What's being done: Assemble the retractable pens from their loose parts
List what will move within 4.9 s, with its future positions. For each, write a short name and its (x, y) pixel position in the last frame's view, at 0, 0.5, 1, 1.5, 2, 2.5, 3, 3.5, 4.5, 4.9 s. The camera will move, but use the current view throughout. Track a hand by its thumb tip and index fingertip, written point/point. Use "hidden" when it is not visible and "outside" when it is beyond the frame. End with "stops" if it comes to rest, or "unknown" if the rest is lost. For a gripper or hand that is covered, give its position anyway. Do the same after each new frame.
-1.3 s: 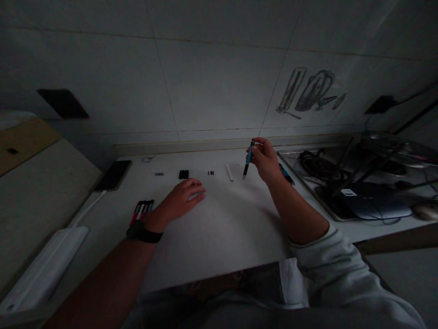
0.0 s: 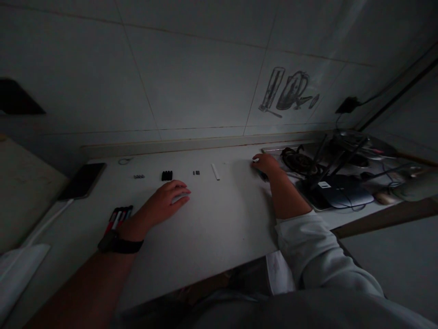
blue pen barrel with black clicker: (129, 214) (129, 214) (129, 214) (129, 214) (129, 214) (129, 214) (129, 214) (135, 217) (180, 195) (189, 188)
left hand: (188, 198)/(191, 194) (188, 197)/(190, 193) (187, 198)/(190, 194) (187, 197)/(189, 194) (155, 178)/(156, 171) (131, 211)/(129, 201) (136, 205)/(131, 192) (143, 207)/(131, 205) (185, 198)/(188, 194) (190, 192)/(188, 187)

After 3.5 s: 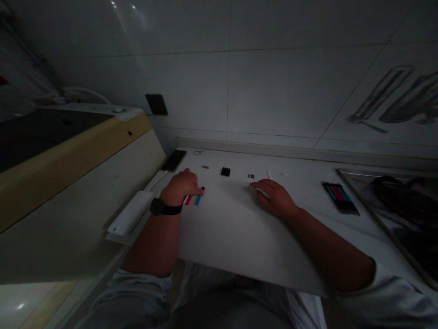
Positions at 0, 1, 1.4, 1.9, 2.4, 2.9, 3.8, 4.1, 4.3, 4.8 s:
blue pen barrel with black clicker: (200, 196) (238, 191) (248, 188) (239, 177) (245, 184) (243, 184) (247, 190) (249, 189) (249, 190) (267, 183)
small white plastic click piece: hidden hidden hidden hidden hidden (275, 175) (257, 185) hidden hidden hidden
left hand: (205, 191)/(198, 187) (239, 195)/(243, 193) (247, 192)/(246, 187) (239, 177)/(237, 176) (244, 185)/(243, 183) (243, 187)/(242, 185) (245, 193)/(248, 192) (246, 193)/(249, 191) (247, 195)/(249, 192) (230, 174)/(231, 168)
right hand: (258, 192)/(250, 186) (251, 197)/(248, 187) (252, 193)/(250, 192) (288, 171)/(285, 167) (290, 176)/(289, 174) (277, 176)/(279, 176) (258, 186)/(255, 187) (255, 190)/(252, 184) (254, 191)/(252, 188) (268, 180)/(268, 177)

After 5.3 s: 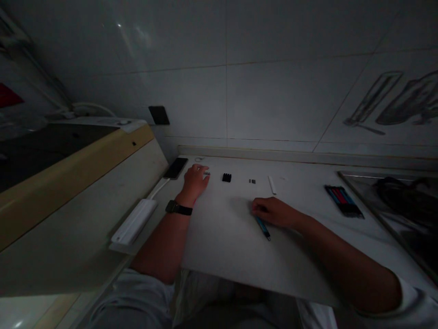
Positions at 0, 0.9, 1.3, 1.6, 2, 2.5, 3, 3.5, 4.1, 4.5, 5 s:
black pen grip section: (230, 178) (230, 178) (230, 178) (230, 178) (230, 178) (230, 178) (230, 178) (235, 177) (257, 181) (253, 188) (250, 190)
silver cone pen tip: hidden hidden hidden (210, 180) hidden hidden hidden hidden hidden (241, 187) (243, 190)
left hand: (207, 176)/(208, 169) (210, 181)/(210, 174) (211, 182)/(212, 179) (211, 181)/(212, 179) (215, 184)/(215, 184) (217, 171)/(215, 170) (213, 169)/(211, 167) (215, 170)/(213, 168) (239, 180)/(238, 177) (240, 189)/(240, 186) (244, 191)/(242, 188)
right hand: (254, 214)/(254, 215) (257, 211)/(256, 212) (260, 204)/(257, 205) (260, 200)/(257, 202) (262, 194)/(258, 196) (240, 179)/(233, 174) (239, 179)/(232, 177) (238, 177)/(235, 176) (259, 184)/(256, 182) (257, 190)/(256, 186) (253, 194)/(253, 191)

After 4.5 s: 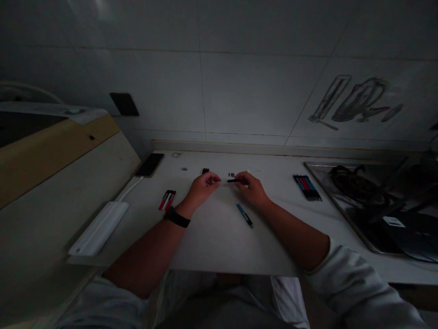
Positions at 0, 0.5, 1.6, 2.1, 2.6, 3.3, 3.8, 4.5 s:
black pen grip section: (232, 181) (228, 184) (228, 184) (228, 185) (229, 186) (223, 180) stops
left hand: (219, 183)/(219, 180) (223, 185)/(221, 182) (222, 186)/(221, 184) (223, 186)/(222, 184) (225, 191)/(224, 183) (222, 184)/(222, 185) stops
right hand: (236, 183)/(235, 179) (232, 187)/(231, 184) (232, 188)/(231, 182) (233, 188)/(232, 185) (233, 189)/(230, 187) (239, 181)/(235, 174) (242, 179)/(238, 177) (237, 181)/(233, 179)

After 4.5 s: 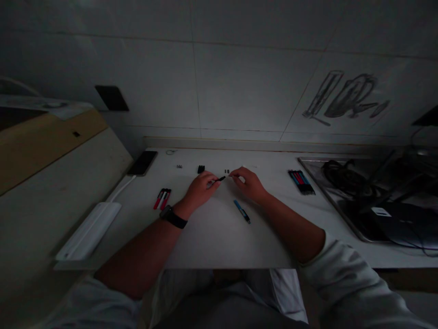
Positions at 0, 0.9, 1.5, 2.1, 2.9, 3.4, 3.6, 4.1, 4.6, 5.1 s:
black pen grip section: (220, 179) (223, 179) (222, 178) (221, 178) (220, 182) (223, 185) (224, 187) (219, 178) (221, 178) (212, 172)
small metal pen spring: (229, 175) (232, 172) (248, 181) (249, 181) (234, 181) (230, 184) hidden hidden hidden hidden
thin white ink refill: (237, 177) hidden hidden hidden hidden hidden hidden (239, 177) (234, 178) (220, 161)
left hand: (219, 182)/(219, 183) (221, 182)/(223, 183) (220, 181)/(221, 184) (220, 182)/(221, 184) (218, 184)/(220, 180) (221, 187)/(222, 184) (222, 188)/(224, 186) (216, 180)/(218, 178) (218, 180)/(219, 178) (212, 176)/(212, 173)
right hand: (234, 178)/(230, 176) (235, 174)/(232, 170) (254, 178)/(249, 177) (255, 185)/(252, 185) (238, 182)/(235, 183) (233, 184)/(230, 185) (232, 188)/(227, 182) (238, 179)/(236, 177) (236, 179)/(234, 176) (236, 182)/(237, 181)

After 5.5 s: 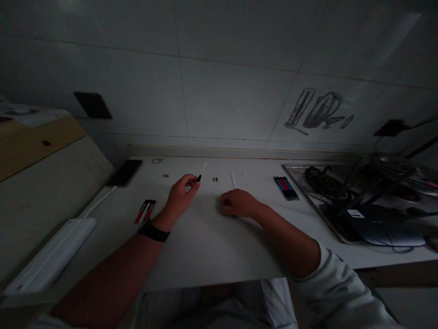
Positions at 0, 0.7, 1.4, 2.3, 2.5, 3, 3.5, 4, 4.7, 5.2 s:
blue pen barrel with black clicker: (230, 205) (232, 180) (222, 190) (219, 192) (220, 191) (220, 191) (221, 191) (219, 191) (220, 193) (218, 180)
black pen grip section: (199, 178) (204, 184) (210, 190) (208, 193) (208, 191) (207, 191) (208, 192) (209, 193) (209, 193) (204, 183)
thin white ink refill: (204, 168) (215, 180) hidden hidden hidden hidden hidden hidden hidden hidden
left hand: (199, 183)/(198, 181) (202, 186)/(204, 183) (206, 191)/(209, 190) (205, 189)/(204, 198) (207, 192)/(207, 191) (207, 194)/(206, 188) (207, 193)/(207, 187) (207, 192)/(207, 190) (206, 190)/(207, 196) (201, 185)/(203, 185)
right hand: (222, 207)/(224, 208) (227, 181)/(225, 180) (219, 191)/(217, 189) (218, 193)/(216, 192) (218, 193)/(217, 191) (218, 193)/(216, 191) (219, 193)/(217, 191) (219, 193)/(216, 192) (218, 194)/(216, 193) (224, 183)/(226, 177)

